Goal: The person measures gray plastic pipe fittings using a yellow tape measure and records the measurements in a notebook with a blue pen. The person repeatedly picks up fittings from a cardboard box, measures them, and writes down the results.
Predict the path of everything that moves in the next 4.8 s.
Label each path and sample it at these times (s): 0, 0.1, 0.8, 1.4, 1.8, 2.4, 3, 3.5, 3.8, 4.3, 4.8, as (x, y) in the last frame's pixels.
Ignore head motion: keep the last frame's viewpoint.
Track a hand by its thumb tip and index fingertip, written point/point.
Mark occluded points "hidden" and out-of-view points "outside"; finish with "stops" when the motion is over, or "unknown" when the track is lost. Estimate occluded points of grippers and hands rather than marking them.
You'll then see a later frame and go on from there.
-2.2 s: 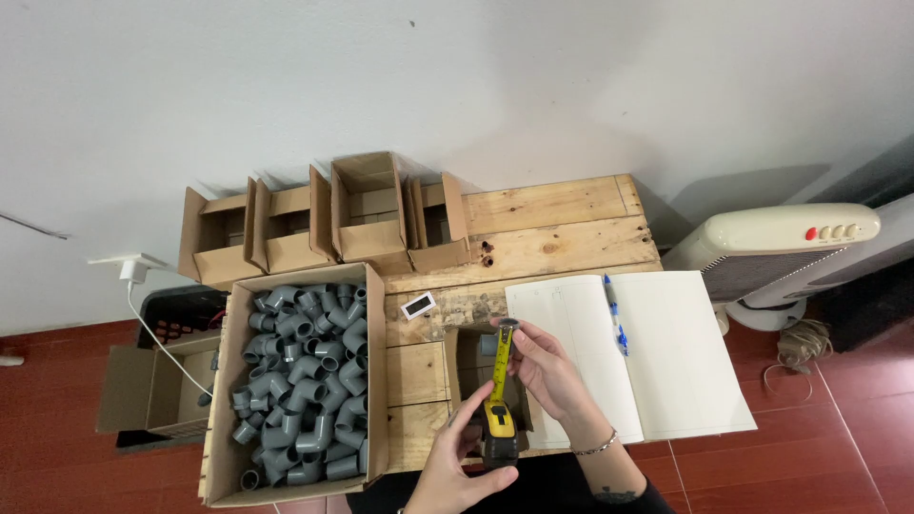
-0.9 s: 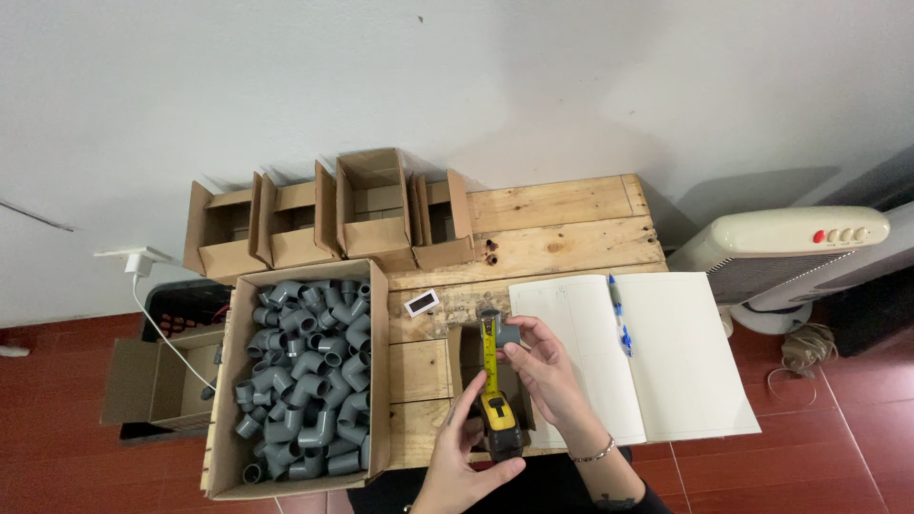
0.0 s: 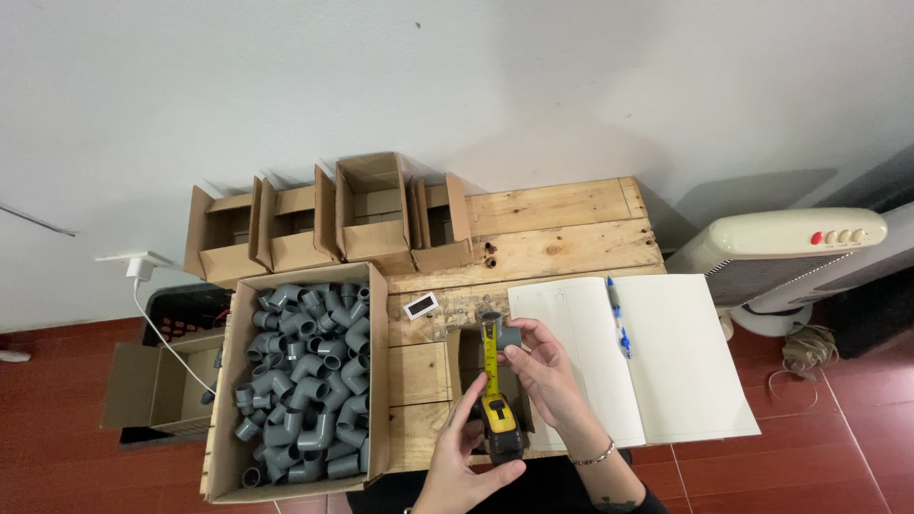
left hand: (524, 459)/(485, 373) (524, 458)/(485, 373) (518, 460)/(488, 373) (525, 472)/(503, 382) stops
right hand: (507, 350)/(507, 328) (508, 349)/(507, 328) (525, 334)/(510, 323) (535, 324)/(507, 322) (534, 324)/(506, 322) (536, 324)/(505, 323) (527, 335)/(517, 330) (520, 340)/(509, 326) stops

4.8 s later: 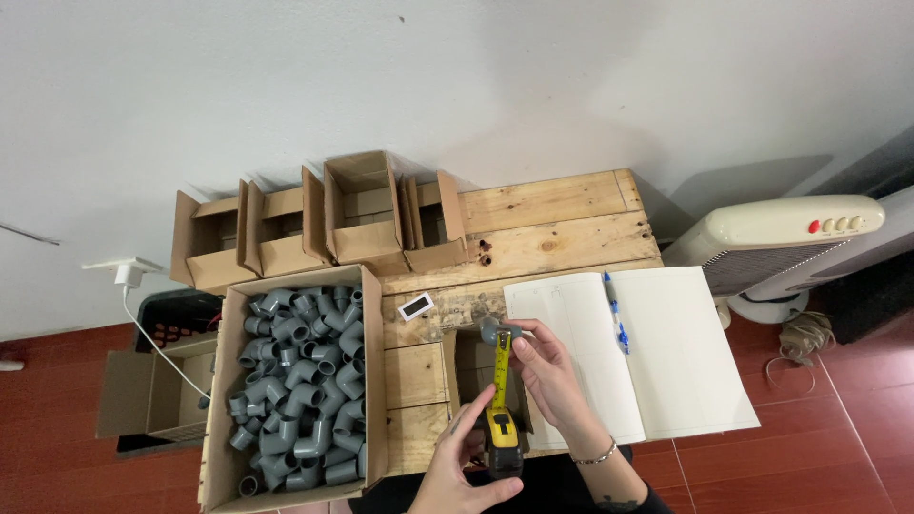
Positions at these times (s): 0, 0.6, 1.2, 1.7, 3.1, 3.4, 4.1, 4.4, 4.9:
yellow and black tape measure: (503, 441) (411, 399) stops
gray plastic elbow fitting: (497, 331) (499, 349) (487, 372) (496, 404) stops
blue pen: (615, 313) (615, 313) (615, 313) (615, 313) (581, 303) (588, 303) (590, 303) (608, 310) (607, 319)
left hand: (522, 475)/(496, 383) (437, 409)/(401, 360) (437, 397)/(427, 367) (464, 401)/(461, 373) unknown
right hand: (516, 343)/(505, 329) (521, 334)/(504, 340) (487, 376)/(481, 356) (509, 390)/(503, 405) (582, 295)/(579, 287) (566, 296)/(561, 294) (568, 297)/(568, 301) (599, 299)/(599, 287) (603, 317)/(583, 304)

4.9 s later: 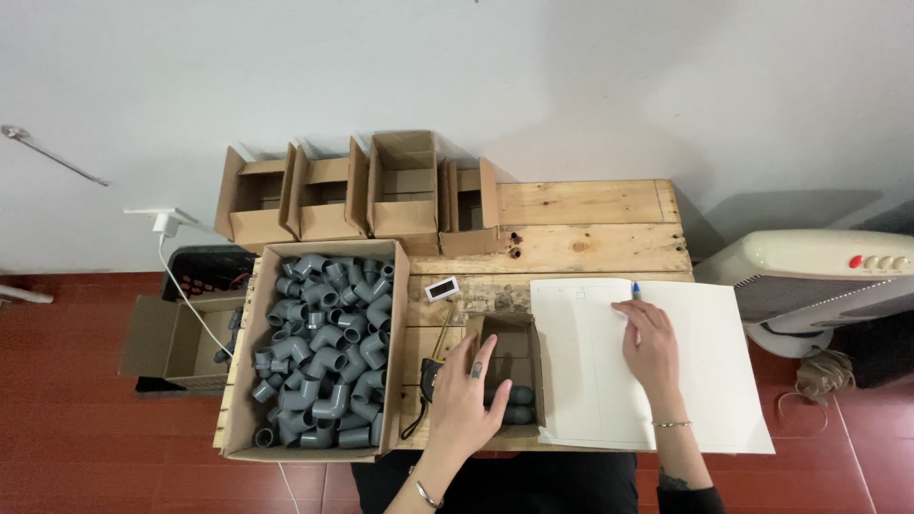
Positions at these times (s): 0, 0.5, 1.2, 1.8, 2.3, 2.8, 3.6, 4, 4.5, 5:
yellow and black tape measure: (431, 378) (431, 378) (431, 378) (443, 379) (436, 372) (504, 400) (509, 401) stops
gray plastic elbow fitting: hidden hidden (457, 340) (530, 328) (530, 329) (535, 316) stops
left hand: (507, 379)/(492, 337) (378, 355)/(377, 332) (455, 341)/(465, 320) (459, 391)/(442, 355) (460, 387)/(436, 345) (515, 422)/(512, 368) (521, 420)/(519, 370) stops
right hand: (634, 321)/(615, 306) (573, 330)/(561, 316) (524, 346)/(517, 319) (521, 340)/(521, 308) (519, 342)/(523, 312) (527, 327)/(531, 299) (535, 323)/(534, 296) stops

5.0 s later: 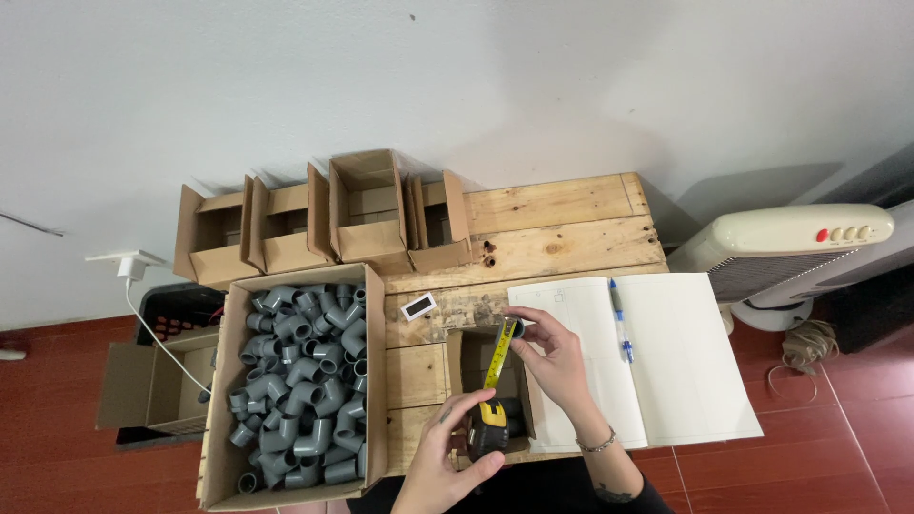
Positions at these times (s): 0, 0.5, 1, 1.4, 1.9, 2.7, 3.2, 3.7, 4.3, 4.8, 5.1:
right hand: (513, 341)/(507, 312) (516, 335)/(508, 309) (516, 333)/(510, 312) (516, 333)/(509, 312) (516, 334)/(509, 311) (519, 327)/(510, 313) (525, 319)/(511, 316) (526, 319)/(511, 318) (525, 320)/(513, 322) (525, 323)/(533, 334) (513, 331)/(501, 309)

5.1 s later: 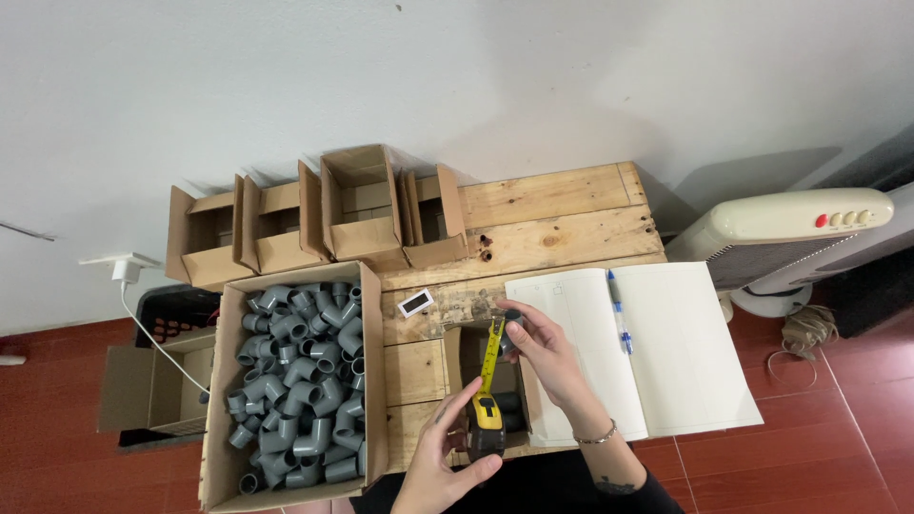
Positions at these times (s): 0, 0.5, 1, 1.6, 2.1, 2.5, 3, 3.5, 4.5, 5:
gray plastic elbow fitting: (511, 328) (492, 328) (493, 329) (492, 330) (492, 329) (503, 324) stops
right hand: (509, 325)/(496, 304) (509, 332)/(495, 304) (509, 332)/(497, 309) (510, 332)/(495, 309) (510, 332)/(495, 309) (511, 333)/(500, 308) (500, 342)/(505, 322) (500, 343)/(506, 323) (499, 342)/(505, 323) (514, 332)/(504, 319)

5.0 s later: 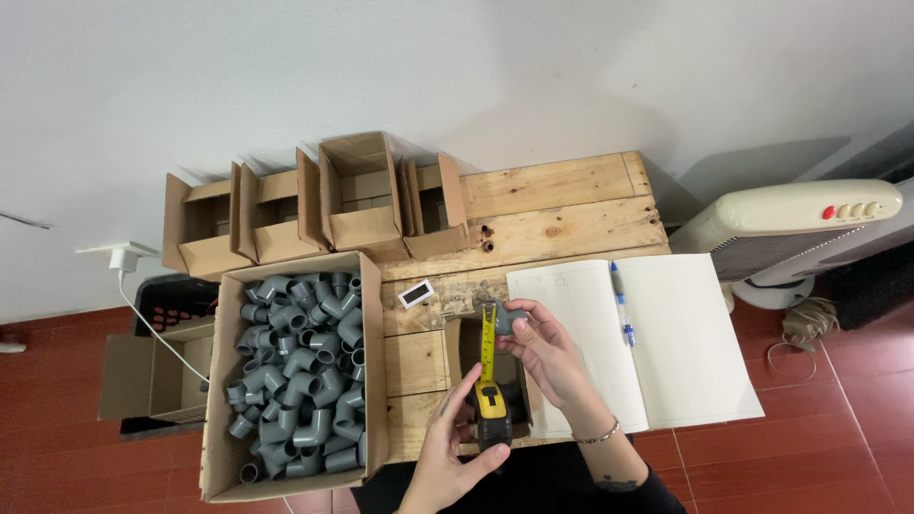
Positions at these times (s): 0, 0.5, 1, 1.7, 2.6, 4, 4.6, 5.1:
left hand: (507, 438)/(479, 364) (513, 458)/(493, 375) stops
right hand: (516, 324)/(507, 311) (536, 312)/(510, 304) (536, 312)/(510, 305) (536, 313)/(509, 305) (538, 311)/(519, 308) (518, 329)/(505, 305) stops

